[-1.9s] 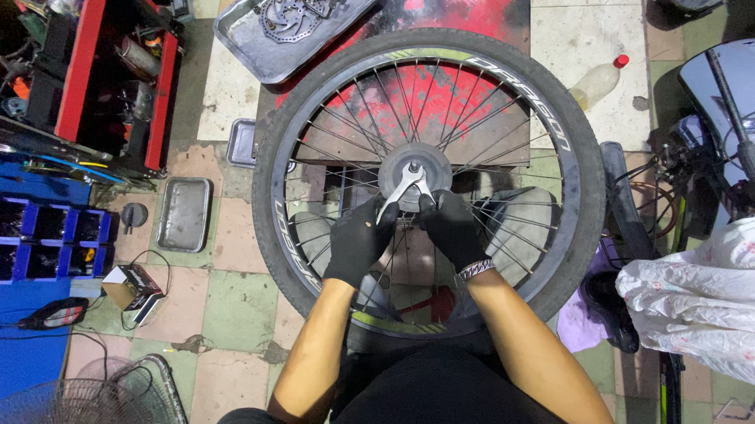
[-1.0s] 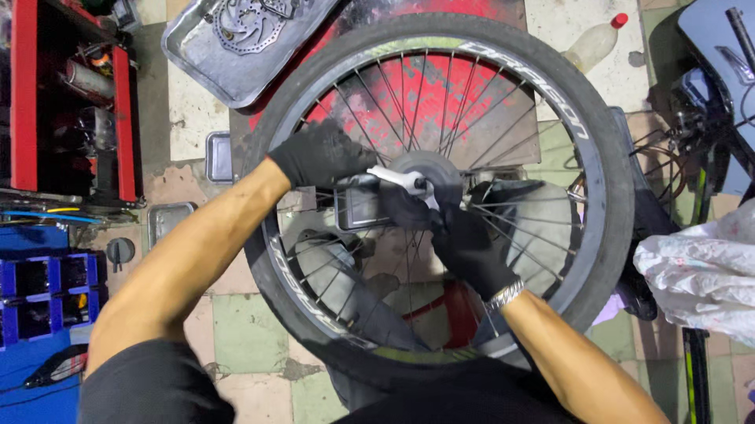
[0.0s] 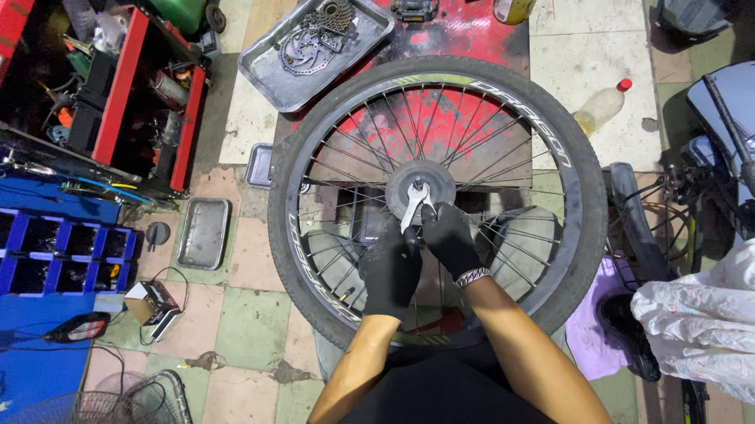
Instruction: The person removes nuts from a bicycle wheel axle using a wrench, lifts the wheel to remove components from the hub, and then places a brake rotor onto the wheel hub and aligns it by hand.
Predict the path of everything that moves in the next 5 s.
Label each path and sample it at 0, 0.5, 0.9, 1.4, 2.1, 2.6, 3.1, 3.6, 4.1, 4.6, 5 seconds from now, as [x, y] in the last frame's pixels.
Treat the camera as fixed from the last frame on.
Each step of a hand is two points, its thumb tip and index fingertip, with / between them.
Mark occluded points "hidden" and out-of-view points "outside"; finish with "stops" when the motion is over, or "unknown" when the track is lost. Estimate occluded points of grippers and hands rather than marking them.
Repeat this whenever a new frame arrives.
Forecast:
silver combination wrench: [407, 218] [394, 206] [394, 202] [387, 200] [375, 217] [459, 281] [467, 281] stops
silver combination wrench: [432, 212] [432, 210] [433, 208] [431, 229] [454, 227] [466, 221] stops
left hand: [411, 231]/[406, 226] [393, 214]/[383, 205] [394, 209]/[382, 199] [388, 209]/[379, 199] [371, 234]/[370, 230] [424, 180]/[422, 168] [431, 182]/[413, 178] [428, 183]/[413, 180] [423, 187]/[418, 180] [427, 179]/[411, 178] [427, 183]/[409, 179]
right hand: [424, 214]/[430, 211] [424, 208]/[434, 215] [424, 206]/[432, 215] [437, 222]/[420, 243] [454, 239]/[432, 256] [446, 245]/[443, 237] [458, 231]/[444, 245] stops

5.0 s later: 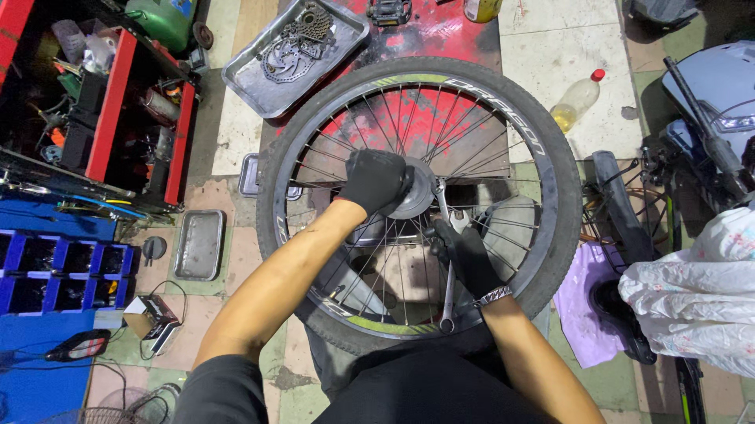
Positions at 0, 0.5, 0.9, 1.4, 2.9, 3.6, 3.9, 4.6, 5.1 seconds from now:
silver combination wrench: [452, 271] [453, 272] [454, 273] [452, 271] [453, 270] [465, 265] [454, 261] [385, 253] [378, 227]
silver combination wrench: [445, 212] [446, 213] [446, 213] [445, 213] [444, 213] [456, 206] [447, 198] [437, 212] [428, 211]
left hand: [410, 177]/[393, 175] [412, 176]/[394, 178] [410, 176]/[395, 177] [409, 176]/[395, 174] [411, 175]/[397, 174] [495, 419]/[495, 356] [442, 375]/[447, 337] [384, 272]/[389, 277] [375, 243]/[372, 248]
right hand: [441, 223]/[428, 238] [441, 223]/[432, 233] [439, 223]/[433, 238] [438, 225]/[429, 243] [433, 236]/[425, 239] [446, 238]/[440, 238] [439, 220]/[429, 225] [440, 216]/[426, 226] [428, 208]/[419, 227]

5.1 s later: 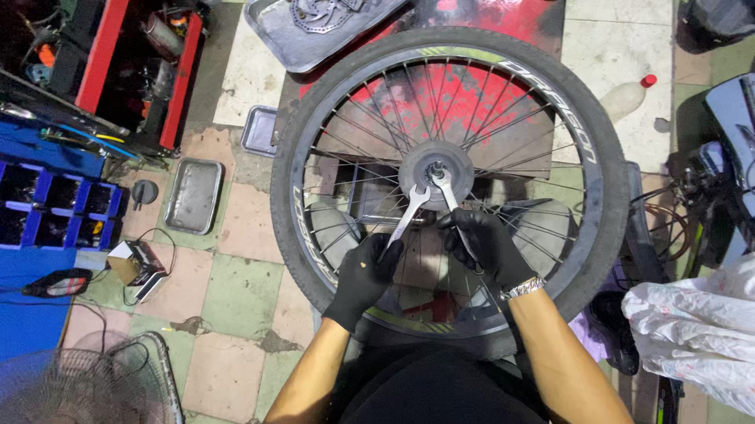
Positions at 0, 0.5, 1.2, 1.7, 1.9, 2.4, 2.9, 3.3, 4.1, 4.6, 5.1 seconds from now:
bicycle wheel with black tire: [446, 188] [446, 188] [446, 188] [445, 190] [450, 191] [531, 148] [416, 107] [390, 109] [450, 100] [501, 62] [498, 65]
silver combination wrench: [402, 225] [403, 218] [403, 222] [435, 247] [444, 231] [409, 191] [360, 183] [344, 169] [381, 163] [370, 154] [383, 143]
silver combination wrench: [455, 213] [458, 220] [457, 210] [649, 265] [648, 260] outside [546, 131] [468, 151] hidden hidden hidden
left hand: [397, 243]/[391, 247] [405, 234]/[395, 230] [405, 244]/[388, 233] [434, 261]/[429, 254] [433, 249]/[430, 236] [418, 210]/[411, 209] [413, 197]/[418, 205] [432, 236]/[435, 246] [406, 188]/[409, 191] [376, 176]/[374, 189] [390, 147]/[386, 172]
right hand: [456, 210]/[441, 228] [462, 223]/[447, 237] [457, 206]/[450, 227] [615, 254]/[621, 284] [619, 249]/[609, 269] [747, 172]/[723, 175] [552, 165]/[540, 164] [473, 182]/[474, 173] [408, 173]/[414, 145] [402, 179]/[403, 154] [403, 174]/[406, 152]

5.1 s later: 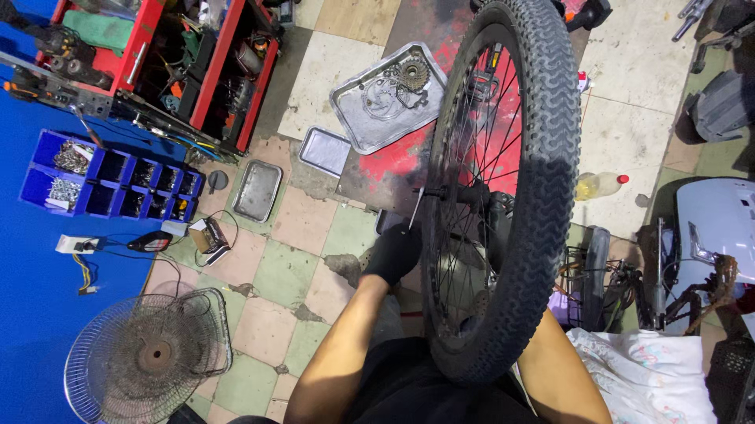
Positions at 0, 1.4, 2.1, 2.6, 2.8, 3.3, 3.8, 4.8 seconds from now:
bicycle wheel with black tire: [495, 192] [484, 187] [479, 183] [487, 186] [489, 189] [478, 188] [490, 190] [483, 185]
silver combination wrench: [414, 214] [417, 196] [413, 200] [419, 207] [418, 211] [387, 224] [397, 165] [403, 158]
left hand: [418, 222]/[412, 231] [422, 212]/[414, 219] [416, 228]/[414, 233] [423, 234]/[420, 236] [431, 234]/[426, 232] [400, 245]/[398, 237] [412, 181]/[416, 185] [411, 176]/[408, 186]
right hand: [422, 231]/[429, 213] [426, 230]/[430, 216] [426, 230]/[431, 219] [429, 230]/[433, 221] [430, 230]/[434, 221] [433, 224]/[437, 217] [439, 224]/[443, 219] [446, 229]/[449, 227]

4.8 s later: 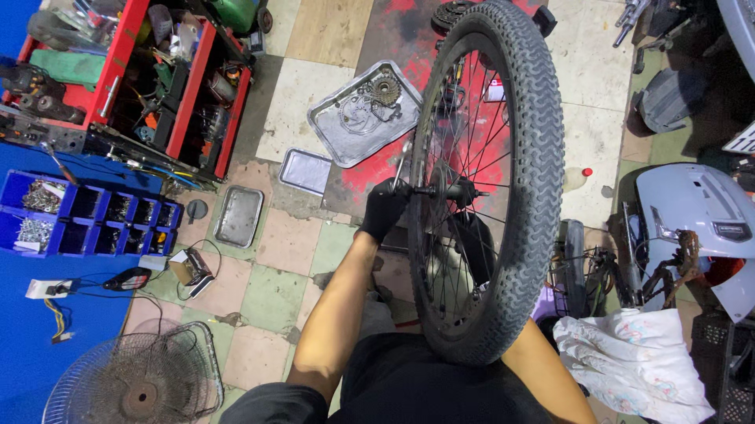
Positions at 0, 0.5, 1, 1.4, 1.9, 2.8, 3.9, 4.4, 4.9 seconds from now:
bicycle wheel with black tire: [479, 190] [479, 189] [479, 190] [481, 191] [479, 190] [479, 187] [497, 191] [496, 252] [447, 260]
silver combination wrench: [399, 171] [403, 175] [402, 175] [401, 174] [403, 172] [403, 167] [418, 171] [453, 206] [453, 226]
left hand: [409, 188]/[406, 198] [409, 183]/[409, 194] [406, 186]/[406, 196] [410, 186]/[408, 193] [408, 184]/[408, 193] [410, 182]/[405, 189] [419, 181]/[417, 183] [446, 216]/[437, 216] [443, 232]/[436, 233]
right hand: [448, 236]/[450, 234] [450, 237]/[450, 238] [449, 238]/[449, 240] [450, 239]/[449, 242] [453, 240]/[451, 246] [458, 245]/[454, 252] [463, 242]/[457, 253] [487, 292]/[473, 296] [558, 338]/[538, 348]

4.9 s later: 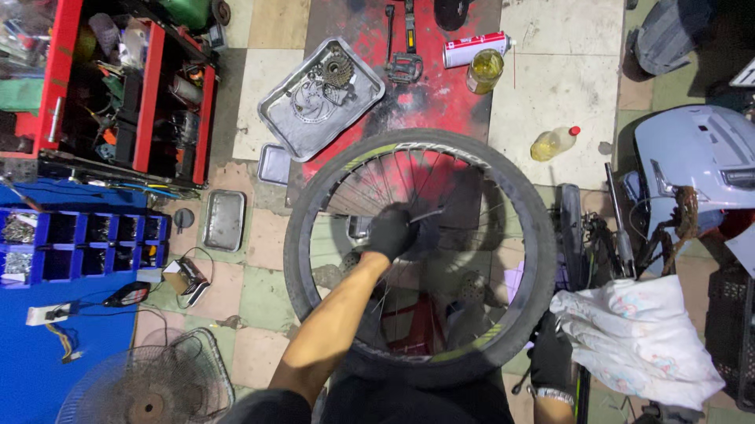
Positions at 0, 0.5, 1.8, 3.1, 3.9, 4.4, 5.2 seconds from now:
bicycle wheel with black tire: [419, 253] [428, 246] [424, 218] stops
silver combination wrench: [422, 217] [427, 207] [416, 79] stops
silver combination wrench: hidden [450, 237] [421, 80] stops
metal freewheel sprocket cluster: [337, 69] [337, 69] [329, 46] [413, 208] [407, 205] stops
left hand: [416, 223]/[410, 224] [428, 226]/[424, 219] [335, 56]/[315, 39] [418, 216]/[406, 187] [402, 223]/[378, 189] [400, 228]/[382, 198] [398, 225]/[382, 197]
right hand: [552, 318]/[534, 329] [460, 228]/[446, 219] [433, 112]/[436, 112] [432, 160]/[418, 156] [421, 214]/[406, 178] [424, 204]/[398, 186] [427, 205]/[386, 201]

